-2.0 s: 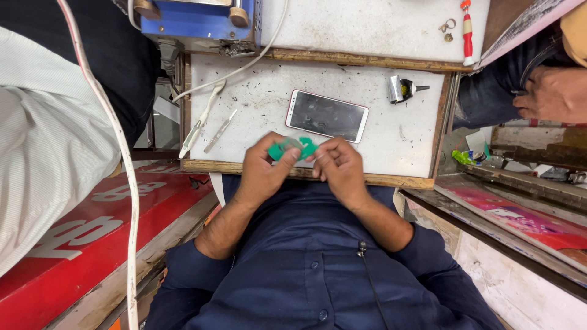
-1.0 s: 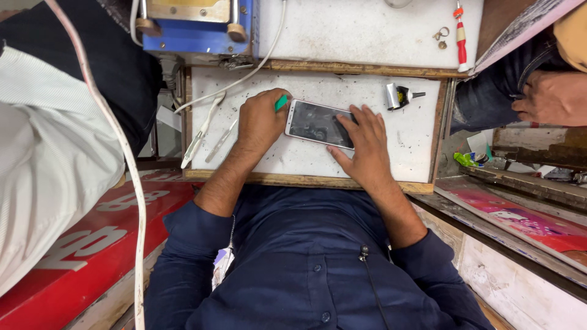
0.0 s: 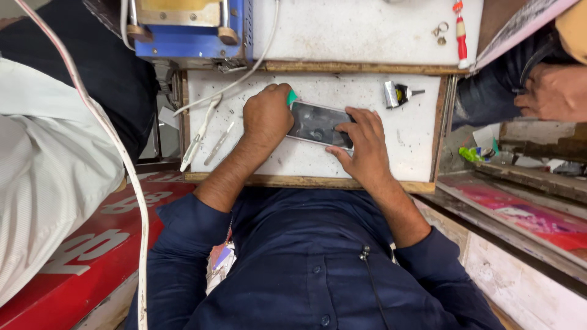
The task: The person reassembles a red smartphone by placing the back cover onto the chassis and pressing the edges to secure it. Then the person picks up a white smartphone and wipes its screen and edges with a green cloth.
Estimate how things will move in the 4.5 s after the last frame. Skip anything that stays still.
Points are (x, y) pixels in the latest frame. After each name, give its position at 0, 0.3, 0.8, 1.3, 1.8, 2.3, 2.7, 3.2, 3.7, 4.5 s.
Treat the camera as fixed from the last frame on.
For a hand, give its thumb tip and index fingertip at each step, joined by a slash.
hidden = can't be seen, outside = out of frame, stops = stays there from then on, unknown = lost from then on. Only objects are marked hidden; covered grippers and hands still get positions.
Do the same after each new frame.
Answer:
white smartphone with red back: (324, 126) (325, 125) (323, 125) (323, 111) (324, 108) (323, 107) (324, 106) (325, 106) (328, 124) (325, 127)
green cloth-like plastic sheet: (291, 97) (291, 96) (253, 144) (265, 124) (291, 106) (291, 108) (294, 107) (301, 106) (298, 112) (296, 111)
left hand: (283, 107)/(286, 97) (288, 102)/(291, 94) (262, 136)/(263, 129) (285, 113)/(284, 102) (311, 89)/(308, 80) (311, 88)/(308, 80) (310, 84)/(308, 76) (312, 85)/(312, 75) (297, 114)/(298, 92) (296, 110)/(296, 93)
right hand: (327, 150)/(339, 129) (329, 151)/(341, 130) (306, 148)/(297, 102) (327, 105)/(332, 90) (346, 87)/(330, 83) (342, 84)/(326, 82) (343, 84)/(325, 80) (335, 88)/(325, 81) (314, 114)/(309, 92) (321, 122)/(296, 89)

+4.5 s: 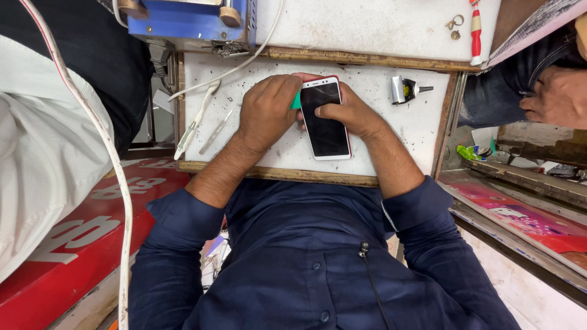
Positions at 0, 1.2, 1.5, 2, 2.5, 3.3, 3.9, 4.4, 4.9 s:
white smartphone with red back: (326, 118) (327, 119) (326, 120) (326, 120) (327, 119) (325, 131) (318, 137) stops
green cloth-like plastic sheet: (296, 101) (301, 104) (302, 103) (313, 98) (324, 92) (287, 98) (281, 107) stops
left hand: (296, 99)/(297, 81) (302, 109)/(301, 85) (303, 101)/(302, 82) (313, 93)/(314, 80) (321, 88)/(326, 74) (287, 101)/(285, 96) (290, 106)/(286, 105) (291, 110)/(286, 109) (285, 111)/(289, 103)
right hand: (321, 114)/(297, 77) (319, 117)/(295, 73) (318, 117)/(296, 73) (317, 119)/(302, 62) (305, 119)/(311, 50) (305, 134)/(285, 101) (310, 161)/(317, 114) stops

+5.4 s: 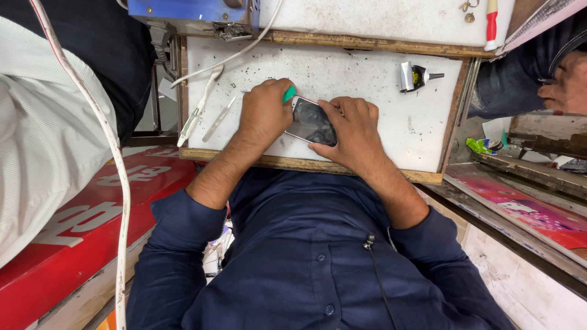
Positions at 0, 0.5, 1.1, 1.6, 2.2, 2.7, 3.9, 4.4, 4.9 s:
white smartphone with red back: (324, 126) (323, 126) (324, 124) (355, 100) (365, 95) (355, 112) (336, 107) (336, 104) (332, 105)
green cloth-like plastic sheet: (289, 93) (299, 99) (299, 95) (255, 118) (276, 123) (265, 124) (286, 102) (289, 99) (292, 89)
left hand: (287, 102)/(291, 92) (291, 108)/(293, 97) (292, 107)/(294, 96) (264, 115)/(260, 111) (284, 120)/(277, 114) (280, 117)/(282, 115) (298, 92)/(297, 85) (300, 87)/(298, 82) (303, 76)/(301, 67)
right hand: (313, 150)/(320, 103) (314, 150)/(322, 103) (316, 149)/(322, 103) (337, 105)/(372, 61) (389, 94)/(382, 78) (375, 126)/(395, 91) (331, 96)/(331, 81) (330, 92)/(332, 79) (330, 91)/(336, 76)

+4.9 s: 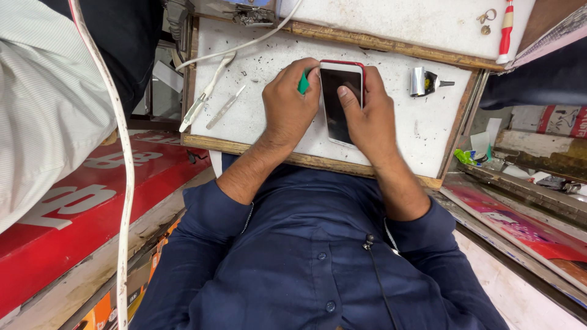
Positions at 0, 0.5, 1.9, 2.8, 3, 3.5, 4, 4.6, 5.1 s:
white smartphone with red back: (342, 103) (340, 99) (348, 101) (345, 102) (343, 102) (344, 102) (338, 100) (339, 120) (350, 111)
green cloth-like plastic sheet: (304, 82) (303, 75) (306, 80) (321, 82) (315, 78) (310, 65) (347, 77) (293, 101) (287, 123)
left hand: (316, 70)/(314, 61) (318, 60)/(315, 52) (325, 69)/(325, 61) (330, 67)/(330, 59) (329, 63)/(327, 55) (325, 59)/(324, 57) (347, 68)/(350, 58) (302, 101)/(299, 97) (298, 123)/(293, 113)
right hand: (342, 88)/(349, 73) (339, 90)/(348, 78) (351, 90)/(359, 73) (346, 94)/(361, 77) (344, 92)/(359, 75) (342, 90)/(358, 75) (336, 89)/(348, 70) (323, 115)/(320, 90) (334, 105)/(331, 75)

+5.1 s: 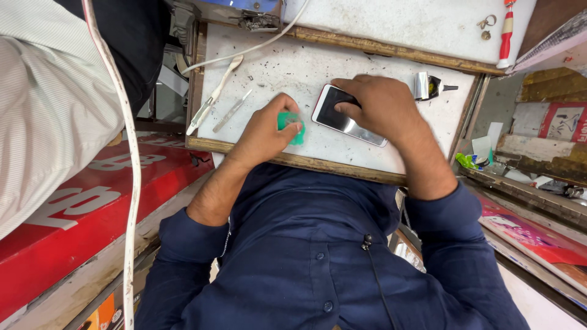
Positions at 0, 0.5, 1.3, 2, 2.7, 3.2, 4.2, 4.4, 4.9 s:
green cloth-like plastic sheet: (291, 126) (301, 125) (341, 108) (335, 112) (331, 118) (333, 128) (339, 135) stops
left hand: (302, 127)/(297, 117) (300, 119)/(299, 109) (252, 34)/(245, 20) (237, 17)/(234, 11) (254, 29)/(252, 31) (292, 85)/(293, 82) (325, 118)/(331, 115) (327, 122)/(333, 120) (274, 58)/(272, 54)
right hand: (338, 109)/(335, 80) (323, 122)/(327, 113) (348, 102)/(351, 95) (347, 102)/(342, 97) (340, 107)/(341, 101) (337, 117)/(337, 109) (338, 119)/(336, 121) (339, 120)/(337, 122) (342, 115)/(338, 118)

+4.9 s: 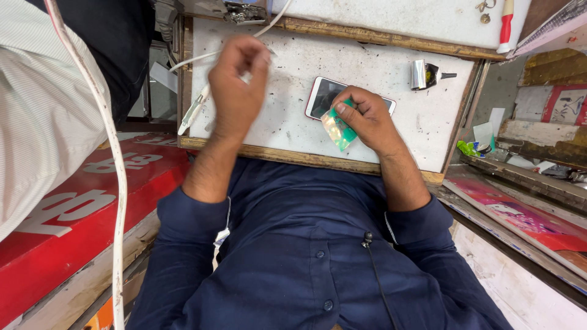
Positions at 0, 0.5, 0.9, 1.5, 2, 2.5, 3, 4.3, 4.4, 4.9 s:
white smartphone with red back: (350, 105) (350, 105) (350, 105) (350, 105) (350, 105) (347, 102) (354, 75) (350, 80) stops
green cloth-like plastic sheet: (339, 126) (327, 118) (316, 109) (316, 118) (274, 104) (276, 111) (302, 91) (311, 92) stops
left hand: (266, 51)/(264, 47) (300, 114)/(298, 93) (305, 115)/(304, 108) (307, 118)/(309, 112) (282, 105)/(274, 103) (284, 106)/(286, 97) (325, 81)/(321, 72) (316, 79)/(313, 74) (316, 79)/(314, 72) (314, 80)/(311, 76)
right hand: (339, 108)/(336, 111) (334, 103)/(327, 99) (334, 116)/(331, 104) (322, 134)/(322, 131) (317, 133)/(318, 119) (328, 117)/(336, 64) (361, 67)/(374, 34) (358, 73)/(363, 62) stops

